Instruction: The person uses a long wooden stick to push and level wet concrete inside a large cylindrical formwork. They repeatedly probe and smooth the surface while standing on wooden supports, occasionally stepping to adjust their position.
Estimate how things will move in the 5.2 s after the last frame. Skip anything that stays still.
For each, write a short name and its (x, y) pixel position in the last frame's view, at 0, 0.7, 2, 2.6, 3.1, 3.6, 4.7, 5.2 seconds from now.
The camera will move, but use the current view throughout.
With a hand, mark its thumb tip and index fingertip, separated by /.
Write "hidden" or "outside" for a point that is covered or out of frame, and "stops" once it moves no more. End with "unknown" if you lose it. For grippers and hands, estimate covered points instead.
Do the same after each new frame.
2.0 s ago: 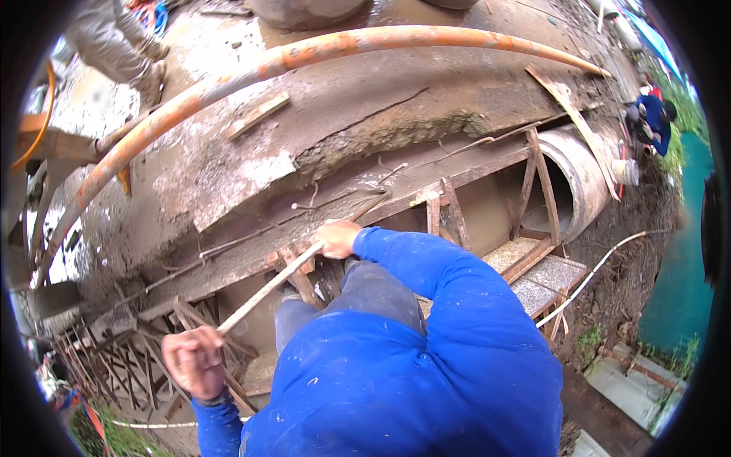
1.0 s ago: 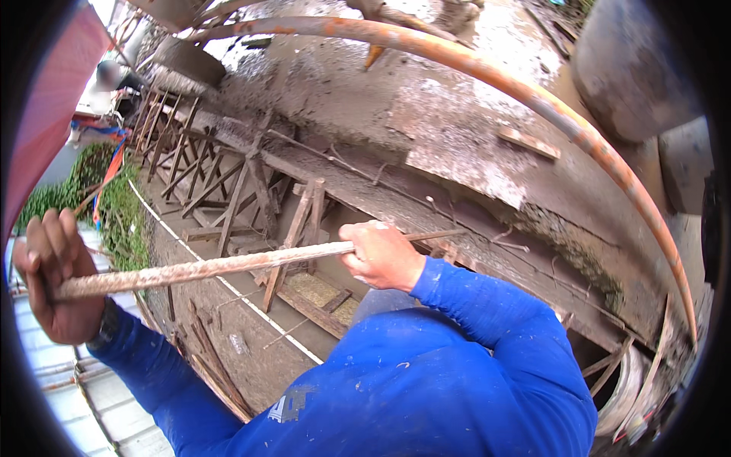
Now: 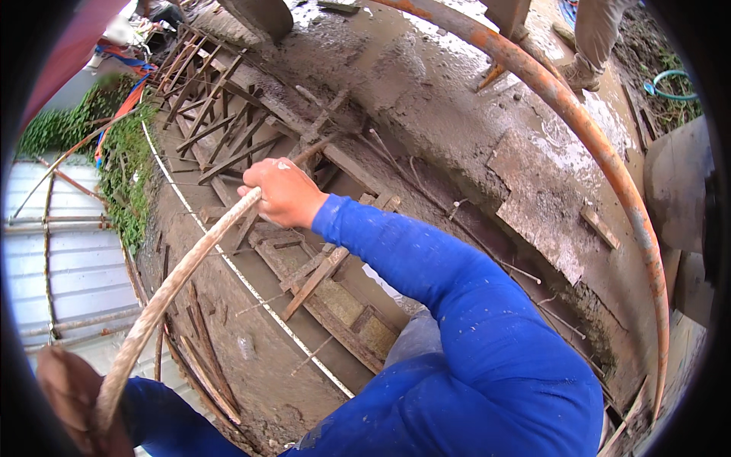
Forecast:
long tamping rod: (248, 201) (375, 241) (472, 291) (448, 303) (296, 247) (281, 169) (537, 346) (390, 300)
left hand: outside/(98, 443) (266, 396)/(260, 374) (251, 439)/(270, 395) (99, 209)/(112, 194) unknown
right hand: (247, 189)/(265, 189) (353, 224)/(356, 224) (436, 276)/(436, 277) (439, 305)/(440, 302) (303, 260)/(317, 252) (262, 171)/(273, 172) (514, 342)/(514, 340) (403, 316)/(404, 307)

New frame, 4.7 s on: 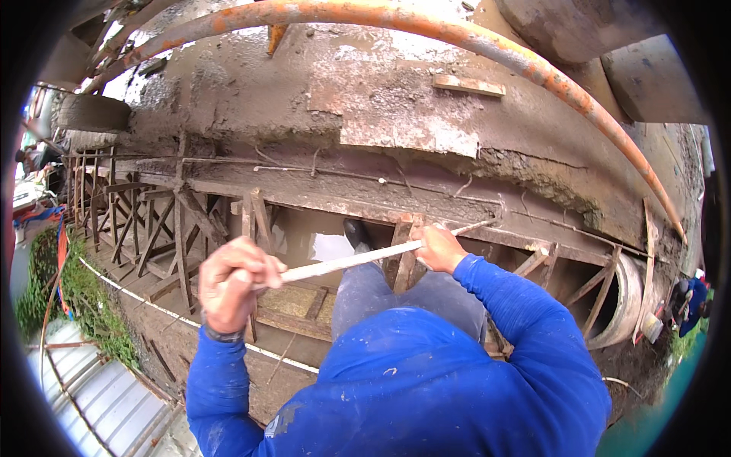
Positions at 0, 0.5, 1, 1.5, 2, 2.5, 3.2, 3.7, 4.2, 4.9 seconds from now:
long tamping rod: (402, 248) (188, 284) (402, 282) (549, 270) (460, 284) (285, 311) (531, 278) (535, 357) (349, 451) (125, 308)
right hand: (413, 252)/(414, 250) (207, 291)/(211, 284) (372, 274)/(375, 272) (528, 267)/(525, 264) (431, 271)/(432, 265) (284, 290)/(285, 285) (519, 269)/(516, 265) (485, 299)/(485, 292) (331, 342)/(334, 333) (151, 271)/(166, 259)

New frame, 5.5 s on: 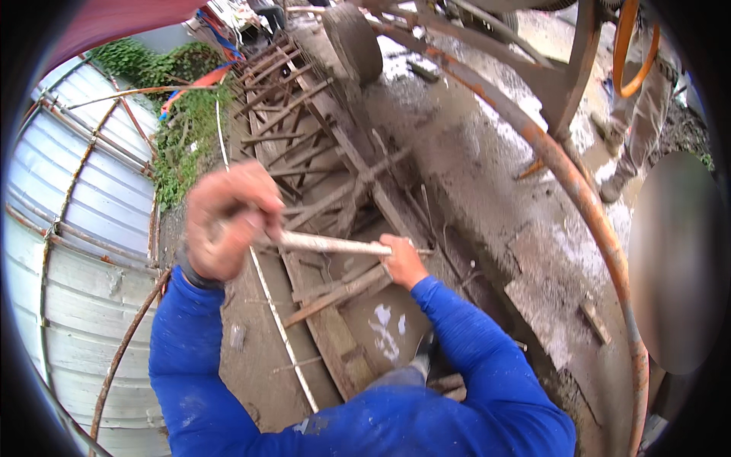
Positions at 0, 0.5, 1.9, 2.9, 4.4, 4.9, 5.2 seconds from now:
long tamping rod: (368, 248) (342, 230) (340, 203) (336, 192) (543, 416) outside outside
left hand: (256, 218)/(274, 208) (117, 288)/(115, 284) (99, 166)/(102, 144) (129, 210)/(129, 183) (595, 427)/(589, 410) outside outside/(581, 456)
right hand: (371, 248)/(384, 255) (322, 218)/(334, 229) (323, 199)/(331, 212) (319, 189)/(333, 201) (515, 399)/(514, 396) outside/(530, 454) outside

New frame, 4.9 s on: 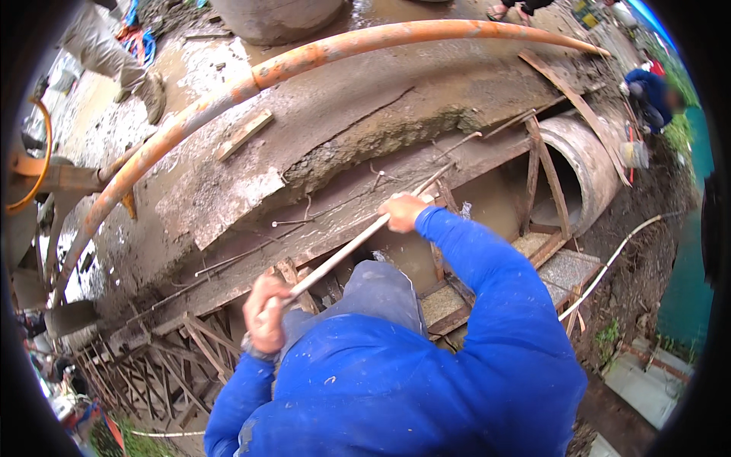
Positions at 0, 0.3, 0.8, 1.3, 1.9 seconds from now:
long tamping rod: (377, 225) (354, 223) (275, 269) (479, 188) (566, 164)
left hand: (279, 301)/(287, 296) (177, 309)/(181, 296) unknown
right hand: (393, 223)/(386, 219) (363, 221)/(360, 216) (251, 254)/(258, 247) (422, 177)/(428, 181) (524, 134)/(522, 150)

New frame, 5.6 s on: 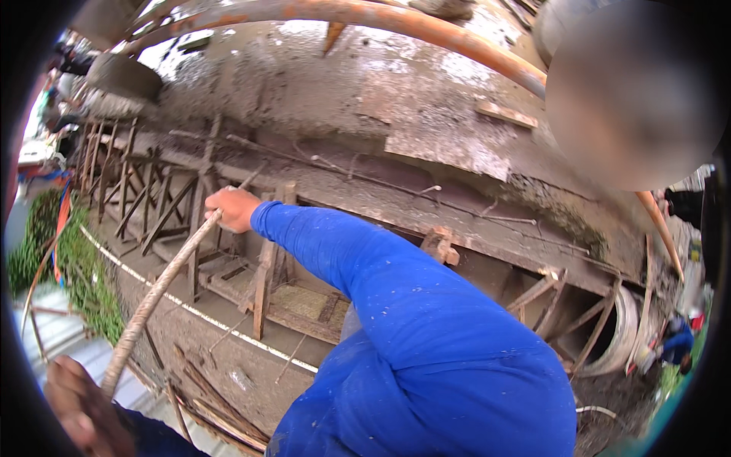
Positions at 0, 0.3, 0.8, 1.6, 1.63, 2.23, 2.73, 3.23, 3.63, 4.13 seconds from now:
long tamping rod: (211, 221) (304, 236) (486, 259) (504, 277) (510, 277) (464, 265) (467, 278) (554, 280) (591, 294) (597, 292)
right hand: (208, 216)/(219, 213) (303, 239)/(305, 237) (467, 256)/(464, 250) (444, 260)/(442, 253) (453, 260)/(451, 254) (476, 276)/(470, 269) (387, 248)/(386, 243) (521, 266)/(517, 261) (551, 265)/(550, 262) (574, 266)/(572, 267)

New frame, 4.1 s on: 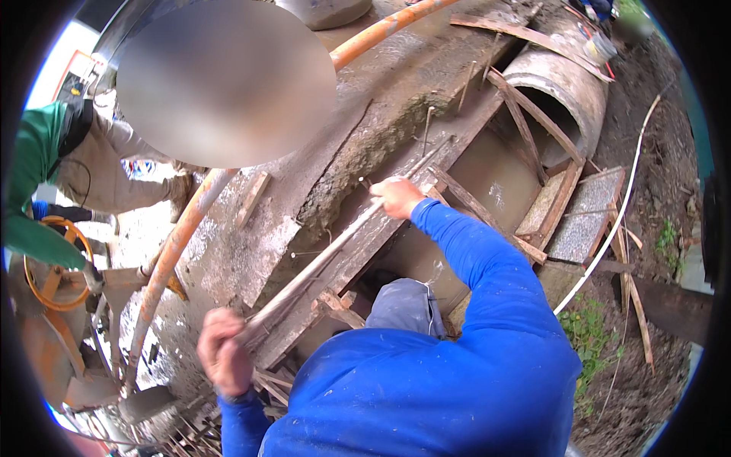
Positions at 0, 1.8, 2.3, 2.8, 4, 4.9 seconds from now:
long tamping rod: (368, 214) outside (230, 456) (190, 443) (205, 427) (203, 422)
right hand: (375, 201)/(380, 200) (259, 442)/(258, 439) (228, 450)/(227, 446) (212, 442)/(214, 438) (231, 416)/(233, 413) (231, 412)/(233, 412)

